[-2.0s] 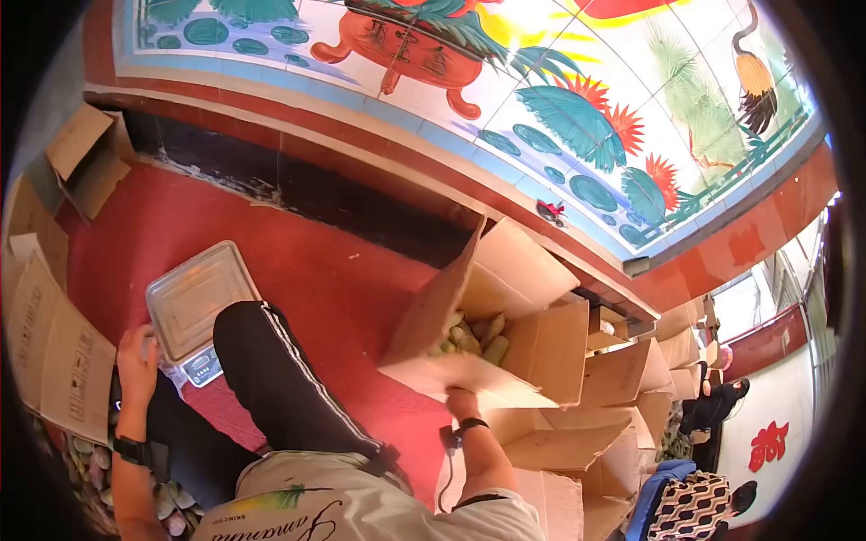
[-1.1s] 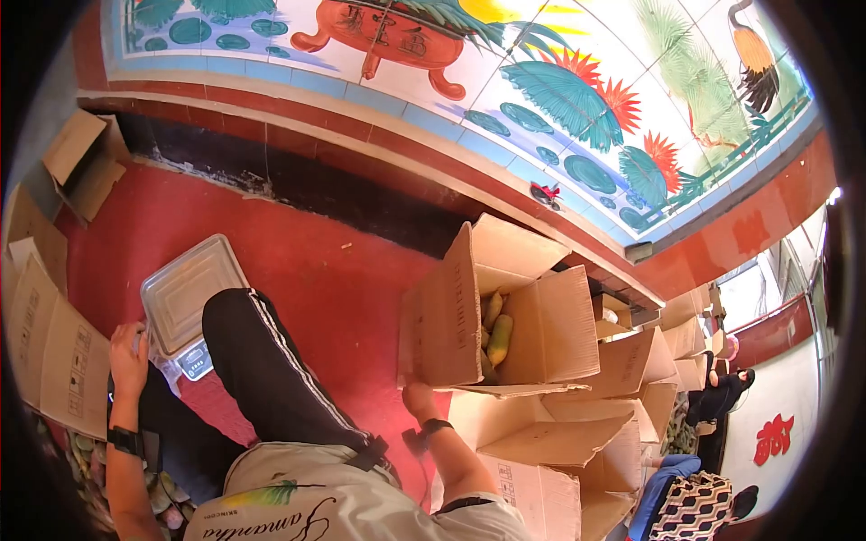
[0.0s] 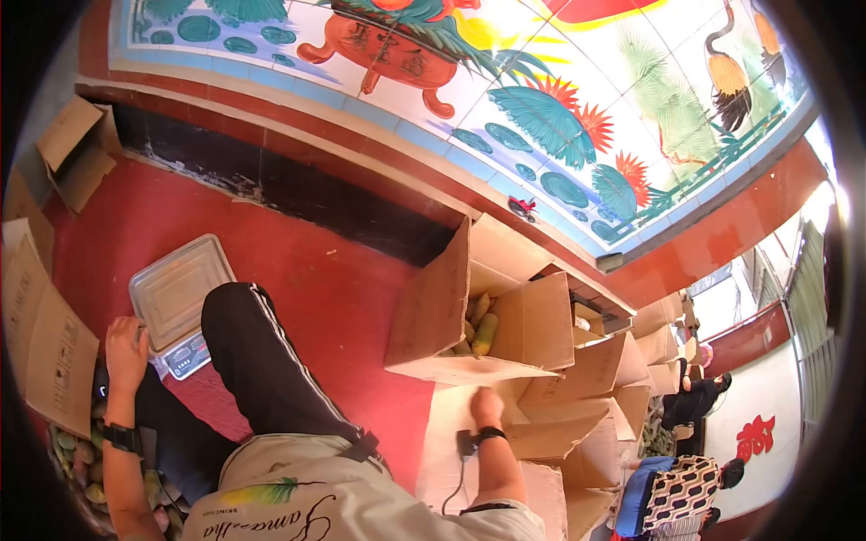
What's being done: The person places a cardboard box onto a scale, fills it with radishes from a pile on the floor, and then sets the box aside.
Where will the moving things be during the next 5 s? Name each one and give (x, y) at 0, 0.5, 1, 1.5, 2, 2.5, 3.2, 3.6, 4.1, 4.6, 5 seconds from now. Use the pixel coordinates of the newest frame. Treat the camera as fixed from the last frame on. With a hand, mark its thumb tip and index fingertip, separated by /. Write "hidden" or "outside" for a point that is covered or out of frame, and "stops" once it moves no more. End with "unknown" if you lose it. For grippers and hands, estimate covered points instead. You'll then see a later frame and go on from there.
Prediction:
open cardboard box with frayed flaps: (548, 463) (535, 457) (536, 428) (527, 419) (549, 422) (617, 404) (281, 89) (48, 192) (68, 217) (118, 232) (126, 230)
left hand: (141, 334)/(138, 328) (142, 336)/(137, 330) (144, 337)/(140, 330) (145, 339)/(139, 333) (144, 341)/(138, 335) (143, 341)/(137, 334) (165, 338)/(136, 284) (155, 337)/(106, 301) (106, 300)/(108, 296) (148, 311)/(144, 329) (139, 341)/(115, 340)
right hand: (478, 396)/(479, 397) (560, 440)/(560, 442) (545, 405)/(546, 410) (540, 399)/(544, 401) (607, 411)/(606, 414) (691, 340)/(688, 341) (750, 156)/(745, 156) unknown

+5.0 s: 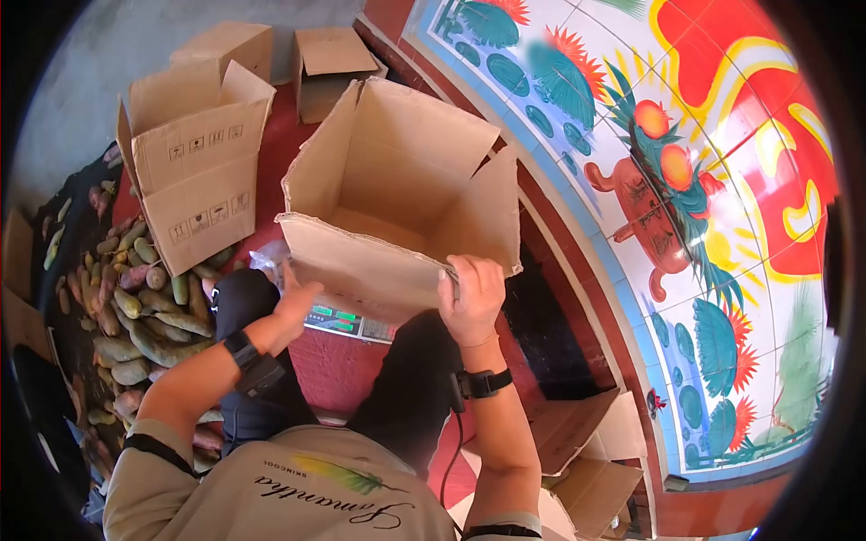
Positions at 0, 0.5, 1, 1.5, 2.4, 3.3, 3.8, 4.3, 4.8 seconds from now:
left hand: (321, 285)/(292, 260) (302, 267)/(278, 233) (313, 272)/(298, 238) (314, 278)/(294, 243) (296, 282)/(274, 247) (306, 287)/(291, 247) (308, 285)/(296, 242) (306, 285)/(288, 246) (185, 325)/(177, 302)
right hand: (445, 275)/(457, 261) (475, 290)/(512, 269) (448, 294)/(455, 281) (452, 301)/(457, 287) (483, 296)/(483, 279) (474, 289)/(473, 278) (474, 287)/(470, 278) (474, 287)/(467, 280) (476, 292)/(479, 277)

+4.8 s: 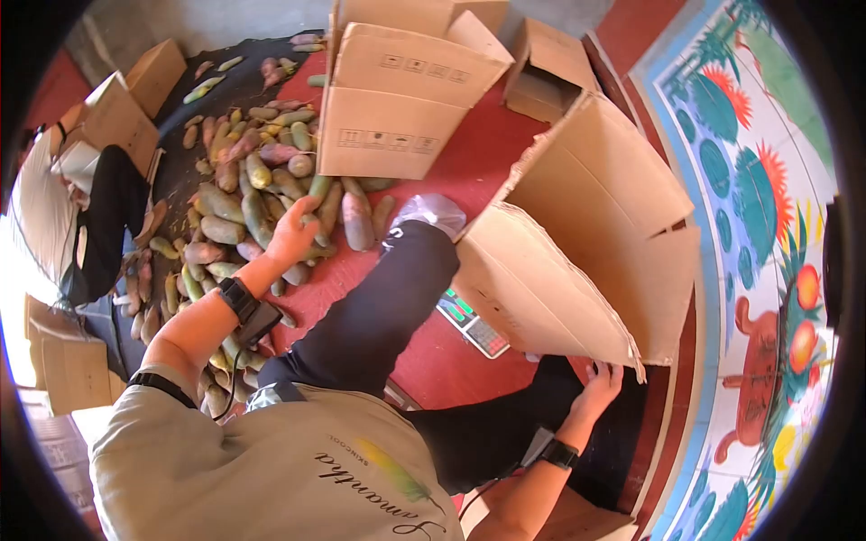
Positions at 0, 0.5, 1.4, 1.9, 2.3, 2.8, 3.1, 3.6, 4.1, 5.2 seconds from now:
large green radish: hidden hidden (232, 337) (239, 338) (251, 327) (278, 253) (266, 253) (253, 297) (346, 253) (536, 364)
left hand: (313, 224)/(317, 199) (241, 313)/(240, 309) (243, 356)/(225, 353) (258, 344)/(257, 355) (249, 316)/(260, 328) (280, 257)/(281, 257) (271, 268)/(256, 261) (258, 297)/(249, 299) (308, 279)/(334, 249) (458, 332)/(518, 260)
right hand: (602, 360)/(611, 348) (605, 364)/(611, 356) (619, 360)/(615, 352) (614, 364)/(617, 355) (614, 364)/(621, 353) (618, 369)/(622, 359) (619, 378)/(623, 367) (619, 376)/(622, 365) (655, 421)/(660, 408) (661, 407)/(630, 399)

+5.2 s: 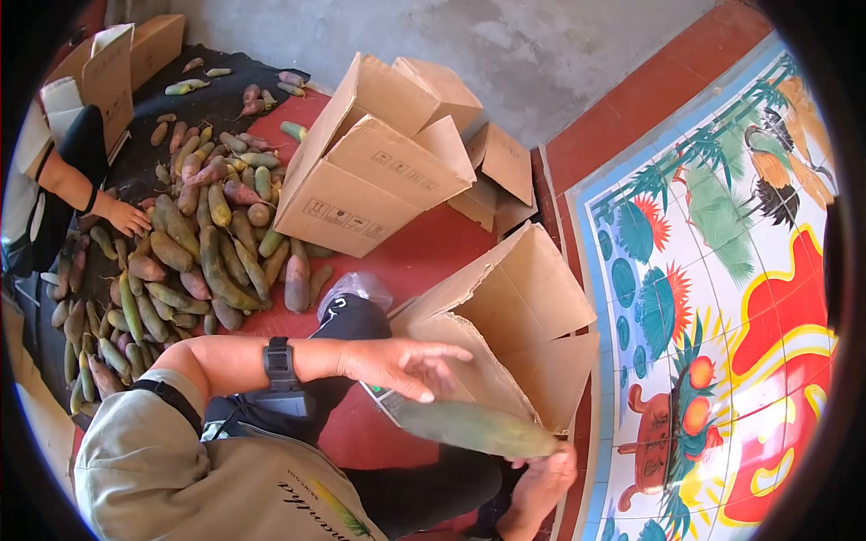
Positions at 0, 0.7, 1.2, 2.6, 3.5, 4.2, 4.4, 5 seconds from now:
large green radish: (474, 427) (543, 387) hidden hidden hidden hidden hidden hidden
green radish with yellow tip: (115, 357) (115, 357) (115, 357) (115, 357) (115, 357) (112, 355) (115, 355) (179, 332)
left hand: (426, 404)/(467, 358) (441, 342)/(459, 313) (441, 347)/(452, 325) (396, 329)/(407, 292) (135, 384)/(126, 357) (136, 368)/(129, 361) (135, 370)/(135, 363) (192, 331)/(190, 326)
right hand: (564, 453)/(540, 451) (575, 388)/(564, 399) (522, 398)/(517, 408) (501, 442)/(499, 450) (467, 439)/(470, 444) stops

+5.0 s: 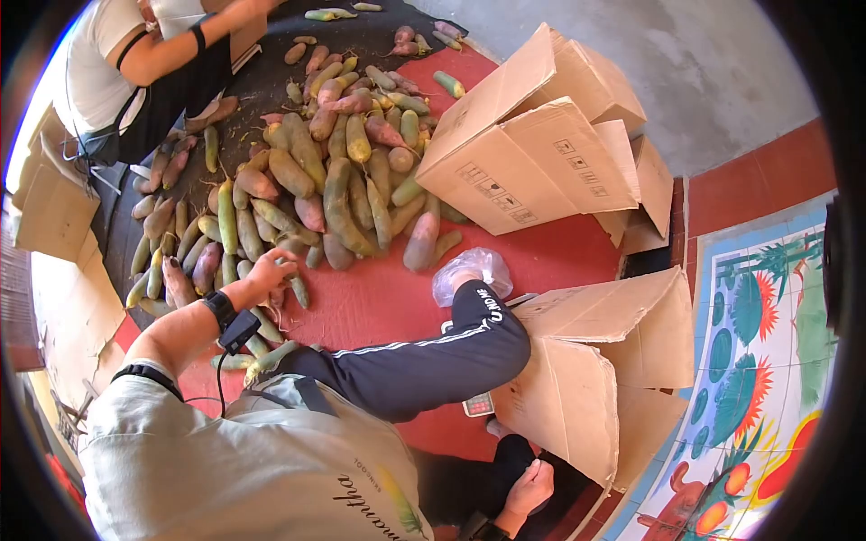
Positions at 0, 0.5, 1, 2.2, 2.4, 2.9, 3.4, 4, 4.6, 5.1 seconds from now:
green radish with yellow tip: (280, 262) (510, 385) (541, 456) hidden hidden hidden hidden hidden hidden hidden
large pinkish-purple radish: (179, 284) (179, 284) (179, 284) (179, 284) (179, 284) (179, 284) (175, 279) (173, 274) (182, 271) (275, 278)
left hand: (297, 266)/(296, 260) (406, 397)/(410, 394) (480, 434)/(486, 441) (555, 371)/(583, 329) (554, 372)/(582, 331) (421, 277)/(436, 248) (184, 294)/(176, 267) (187, 290)/(166, 261) (194, 278)/(172, 256) (287, 279)/(269, 259)
right hand: (537, 461)/(536, 465) (566, 464)/(566, 448) (585, 490)/(567, 470) (627, 445)/(616, 442) (634, 447)/(622, 445) (636, 449)/(625, 450) (633, 458)/(634, 452) (621, 475)/(631, 471) (616, 487)/(629, 480) (603, 482)/(613, 476)

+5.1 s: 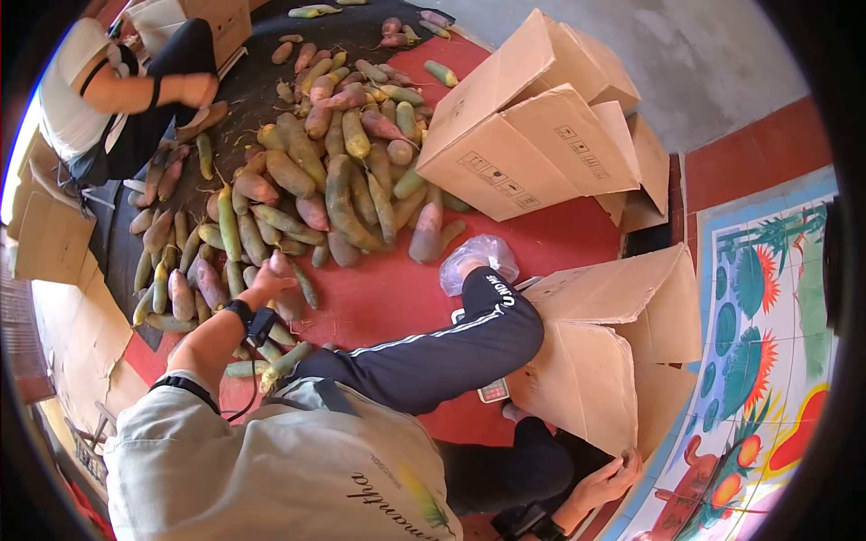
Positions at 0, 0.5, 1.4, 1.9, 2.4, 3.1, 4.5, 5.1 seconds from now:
large pinkish-purple radish: (283, 281) (333, 280) (333, 280) (333, 280) (333, 280) (333, 280) (694, 521) (591, 481)
left hand: (296, 282)/(275, 263) (309, 270)/(300, 256) (279, 335)/(282, 328) (302, 323)/(302, 318) (304, 290)/(302, 286) (342, 223)/(332, 221) (822, 322)/(798, 389) (651, 494)/(617, 494)
right hand: (623, 459)/(632, 452) (610, 478)/(618, 472) (580, 469)/(590, 464) (581, 466)/(590, 464) (581, 466)/(592, 465) (581, 469)/(591, 470) (604, 504)/(614, 500) (585, 478)/(613, 475)

